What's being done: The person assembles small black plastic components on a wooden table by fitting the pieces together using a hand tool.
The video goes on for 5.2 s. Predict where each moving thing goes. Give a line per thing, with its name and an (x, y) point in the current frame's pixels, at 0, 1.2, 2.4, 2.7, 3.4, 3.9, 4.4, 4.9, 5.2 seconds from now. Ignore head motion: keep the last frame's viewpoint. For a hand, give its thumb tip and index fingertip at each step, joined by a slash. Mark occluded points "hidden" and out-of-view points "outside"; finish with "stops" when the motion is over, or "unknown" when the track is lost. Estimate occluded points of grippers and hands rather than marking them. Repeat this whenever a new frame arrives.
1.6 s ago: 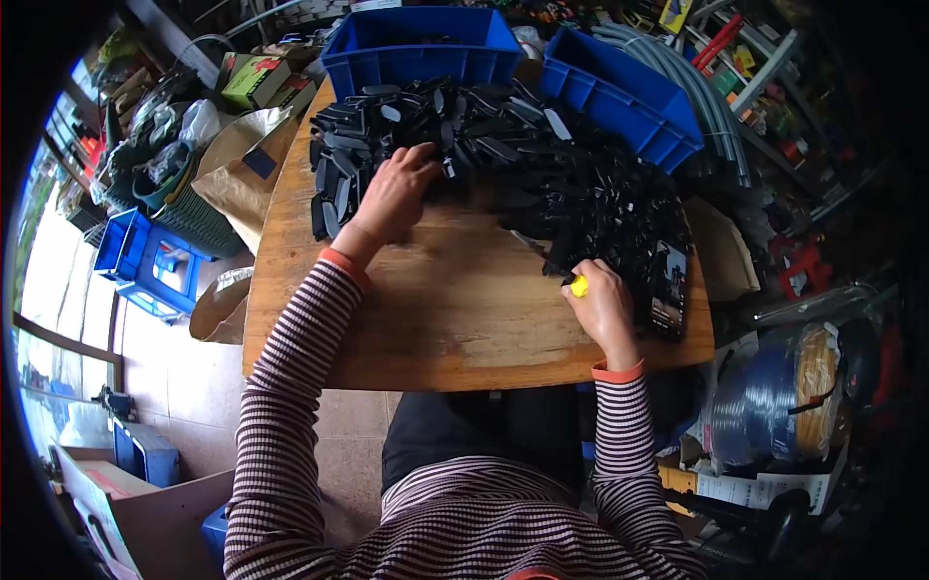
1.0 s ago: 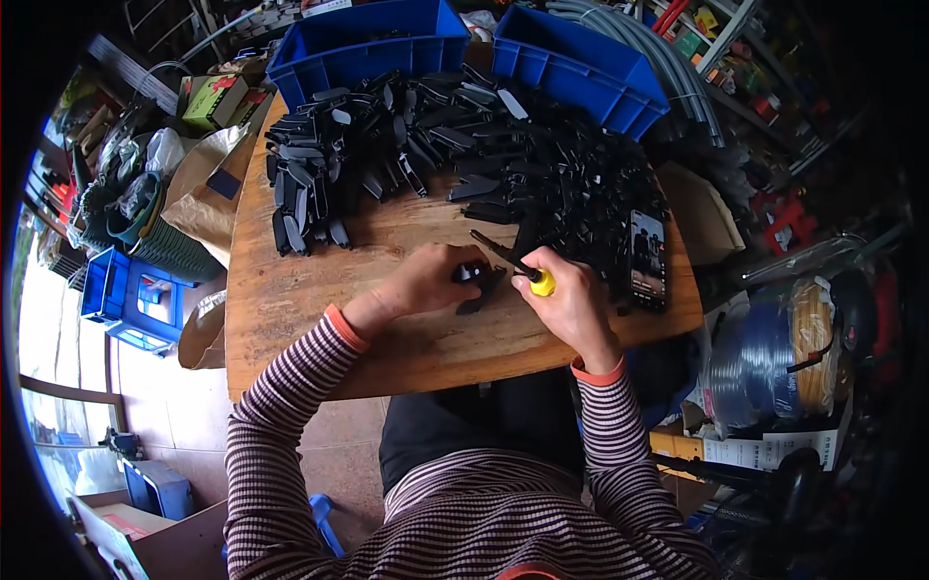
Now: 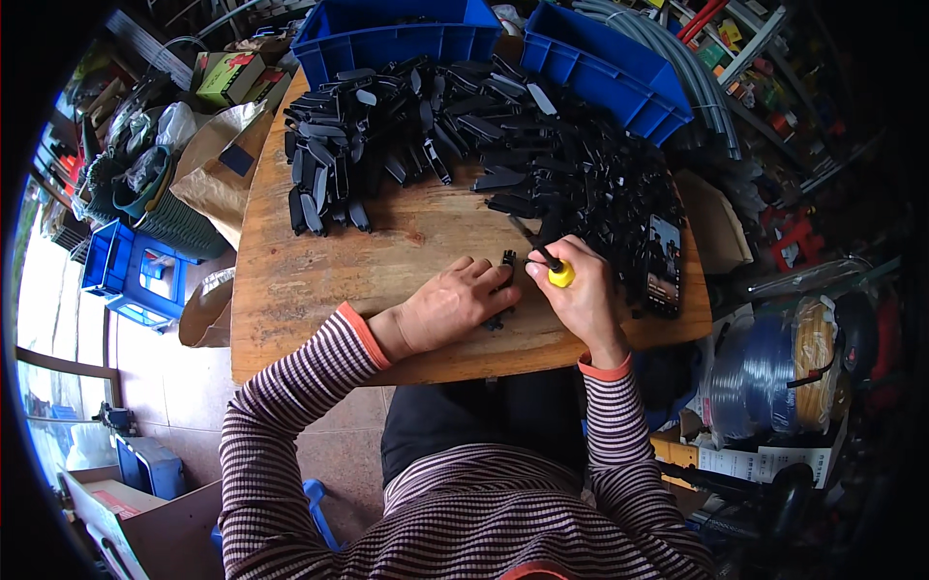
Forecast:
yellow-handled screwdriver: (555, 265) (639, 238) (550, 281) (557, 285) (541, 269) (600, 218) (646, 287) (584, 311) (597, 304)
black plastic shell: hidden hidden (474, 183) (501, 267) (521, 273) (522, 275) (523, 270) hidden hidden
black plastic shell: hidden hidden hidden hidden hidden hidden hidden (501, 197) (484, 239)
left hand: (483, 315)/(512, 293) (502, 308)/(533, 290) (452, 204)/(467, 190) (501, 285)/(513, 254) (505, 322)/(532, 295) (502, 337)/(531, 307) (510, 309)/(530, 292) (489, 212)/(499, 196) (461, 260)/(472, 234)
right hand: (536, 263)/(545, 253) (606, 233)/(611, 233) (563, 284)/(565, 276) (562, 286)/(568, 278) (535, 268)/(538, 256) (540, 234)/(550, 226) (619, 288)/(622, 279) (582, 311)/(590, 301) (581, 305)/(596, 301)

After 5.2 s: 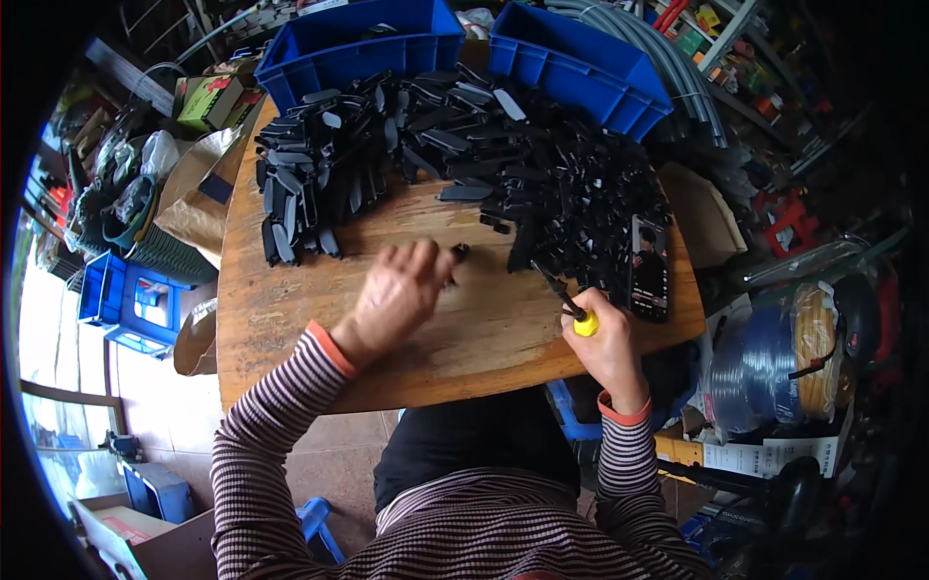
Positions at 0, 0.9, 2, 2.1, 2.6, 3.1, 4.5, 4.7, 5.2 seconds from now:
yellow-handled screwdriver: (578, 315) (487, 291) (502, 225) (503, 221) (517, 304) (546, 290) (521, 200) (475, 224) (462, 259)
black plastic shell: (456, 257) (480, 297) hidden hidden hidden hidden hidden hidden hidden
black plastic shell: hidden hidden hidden (425, 194) (449, 238) (473, 292) (476, 284) (446, 305) (338, 4)
left hand: (434, 279)/(443, 252) (467, 352)/(482, 328) (437, 276)/(448, 243) (440, 241)/(445, 209) (422, 256)/(430, 232) (462, 370)/(485, 332) (462, 338)/(489, 312) (424, 320)/(447, 289) (342, 9)/outside
right hand: (561, 317)/(576, 312) (493, 291)/(487, 277) (509, 232)/(509, 221) (514, 227)/(512, 216) (519, 315)/(519, 303) (537, 290)/(538, 278) (504, 206)/(509, 203) (490, 226)/(482, 214) (476, 265)/(466, 253)

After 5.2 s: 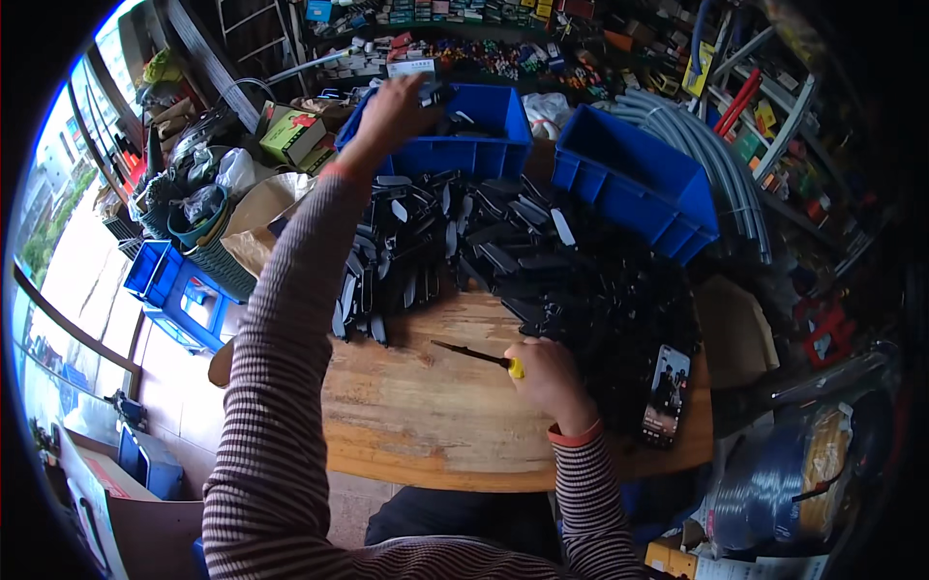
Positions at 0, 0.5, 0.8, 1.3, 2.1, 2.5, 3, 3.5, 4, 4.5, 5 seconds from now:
yellow-handled screwdriver: (505, 362) (509, 352) (542, 403) (564, 403) (599, 361) (561, 355) (520, 380) (526, 421) (533, 418) (557, 403) (549, 398)
black plastic shell: hidden (456, 297) (502, 417) (512, 390) (515, 397) (515, 396) (472, 346) (433, 301) (470, 349) (483, 421) (511, 450)
black plastic shell: hidden hidden hidden hidden hidden hidden hidden hidden (487, 340) (516, 393) (521, 391)
left hand: (435, 103)/(427, 79) (454, 311)/(465, 283) (507, 401)/(516, 389) (490, 434)/(515, 429) (494, 448)/(512, 436) (503, 425)/(534, 412) (422, 301)/(429, 281) (435, 311)/(445, 290) (465, 353)/(474, 336) (479, 418)/(507, 407) (499, 437)/(525, 420)
right hand: (516, 370)/(510, 358) (530, 352)/(525, 343) (526, 400)/(537, 393) (543, 398)/(550, 391) (530, 360)/(540, 359) (545, 358)/(550, 352) (527, 383)/(527, 371) (532, 427)/(530, 415) (534, 423)/(536, 413) (552, 410)/(558, 398) (548, 404)/(549, 388)

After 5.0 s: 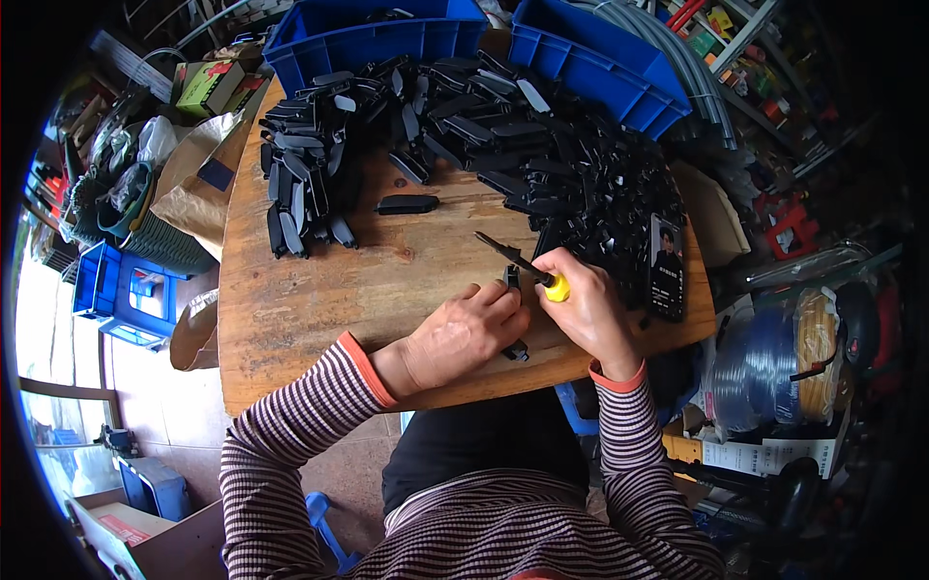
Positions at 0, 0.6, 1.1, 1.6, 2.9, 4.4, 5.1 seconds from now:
yellow-handled screwdriver: (546, 280) (535, 275) (513, 277) (574, 226) (576, 255) (559, 208) (551, 264)
black plastic shell: (515, 349) (519, 355) (529, 360) (529, 358) (461, 285) (529, 346) outside
black plastic shell: (511, 278) (514, 284) (515, 290) (521, 287) (466, 282) (532, 345) outside
black plastic shell: hidden hidden hidden hidden (493, 285) (513, 281) (379, 7)
left hand: (497, 337)/(523, 311) (503, 340)/(514, 319) (509, 346)/(513, 336) (507, 343)/(519, 325) (465, 299)/(457, 277) (509, 352)/(534, 321) (383, 9)/outside
right hand: (545, 288)/(544, 268) (533, 279)/(533, 262) (529, 275)/(528, 266) (514, 227)/(519, 228) (569, 268)/(576, 251) (538, 208)/(540, 207) (548, 274)/(552, 259)

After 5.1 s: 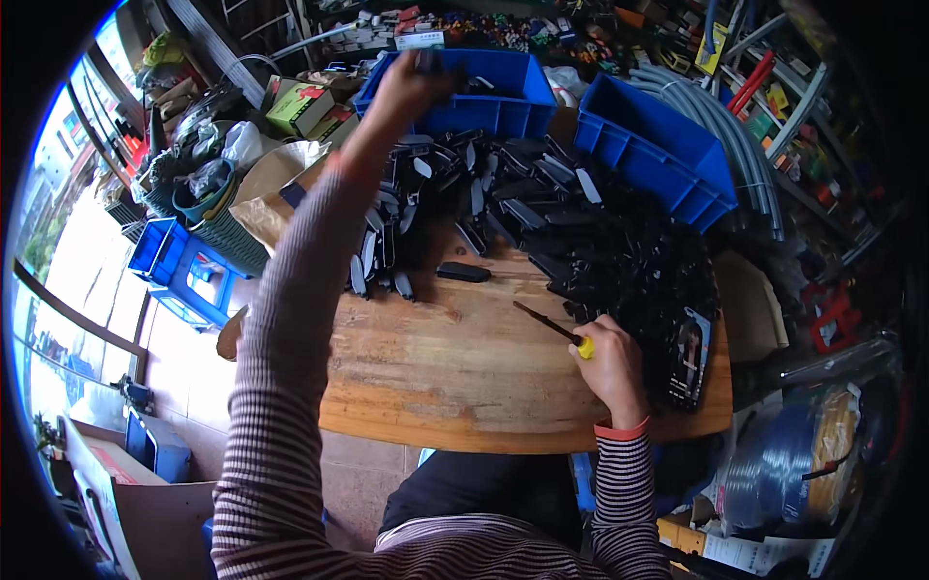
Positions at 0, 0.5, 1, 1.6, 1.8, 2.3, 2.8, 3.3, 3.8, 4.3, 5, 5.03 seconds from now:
yellow-handled screwdriver: (576, 341) (558, 327) (591, 346) (537, 367) (552, 355) (644, 320) (607, 332) (584, 344) (567, 344) (556, 340) (597, 340) (594, 337)
black plastic shell: (463, 273) (469, 290) (531, 367) (530, 358) (527, 358) (532, 353) (530, 358) (528, 363) (516, 409) (518, 411) (512, 355) (495, 336)
black plastic shell: (472, 236) (472, 236) (472, 236) (472, 236) (472, 236) (472, 236) (460, 222) (532, 339) (531, 348) (527, 347) hidden hidden
left hand: (452, 81)/(440, 63) (454, 309)/(479, 287) (505, 397)/(525, 370) (498, 400)/(527, 380) (501, 403)/(529, 384) (515, 393)/(546, 383) (450, 235)/(466, 223) (520, 367)/(526, 341) (501, 398)/(538, 375) (501, 403)/(538, 378) (491, 344)/(513, 330) (474, 330)/(495, 315)
right hand: (572, 349)/(578, 336) (569, 334)/(570, 322) (576, 348)/(583, 336) (547, 356)/(547, 345) (540, 357)/(547, 349) (602, 316)/(606, 315) (593, 331)/(602, 326) (572, 344)/(579, 335) (557, 344)/(557, 333) (552, 329)/(553, 323) (593, 347)/(594, 333) (591, 346)/(593, 333)

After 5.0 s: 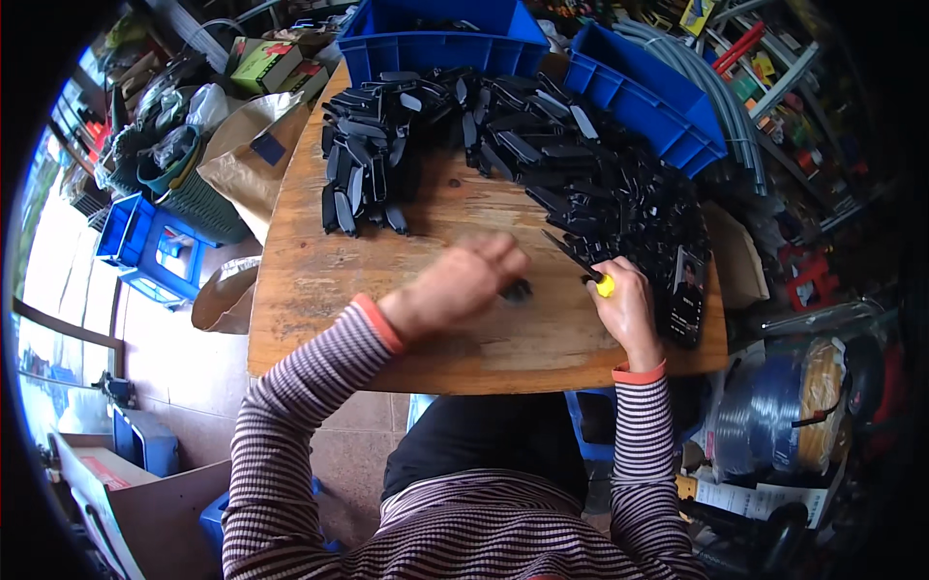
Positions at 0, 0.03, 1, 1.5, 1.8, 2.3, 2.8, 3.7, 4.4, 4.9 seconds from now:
yellow-handled screwdriver: (597, 277) (594, 274) (583, 286) (587, 293) (574, 290) (569, 269) (592, 244) (649, 259) (570, 287) (579, 288)
black plastic shell: (515, 291) (497, 271) (487, 303) (517, 321) (521, 338) (539, 351) (541, 355) (537, 333) outside hidden
black plastic shell: hidden hidden (480, 271) (521, 264) (536, 275) (546, 279) (548, 282) (551, 275) (451, 242) (477, 199)
left hand: (491, 281)/(514, 266) (473, 267)/(495, 250) (470, 294)/(497, 283) (499, 311)/(533, 296) (507, 324)/(534, 307) (526, 333)/(539, 321) (527, 336)/(538, 326) (526, 315)/(550, 306) outside (465, 218)/(489, 215)
right hand: (593, 284)/(594, 270) (591, 283)/(593, 269) (578, 289)/(587, 280) (579, 297)/(589, 290) (572, 295)/(580, 288) (558, 269)/(564, 262) (565, 251)/(572, 248) (619, 252)/(628, 254) (565, 294)/(576, 284) (577, 296)/(586, 287)

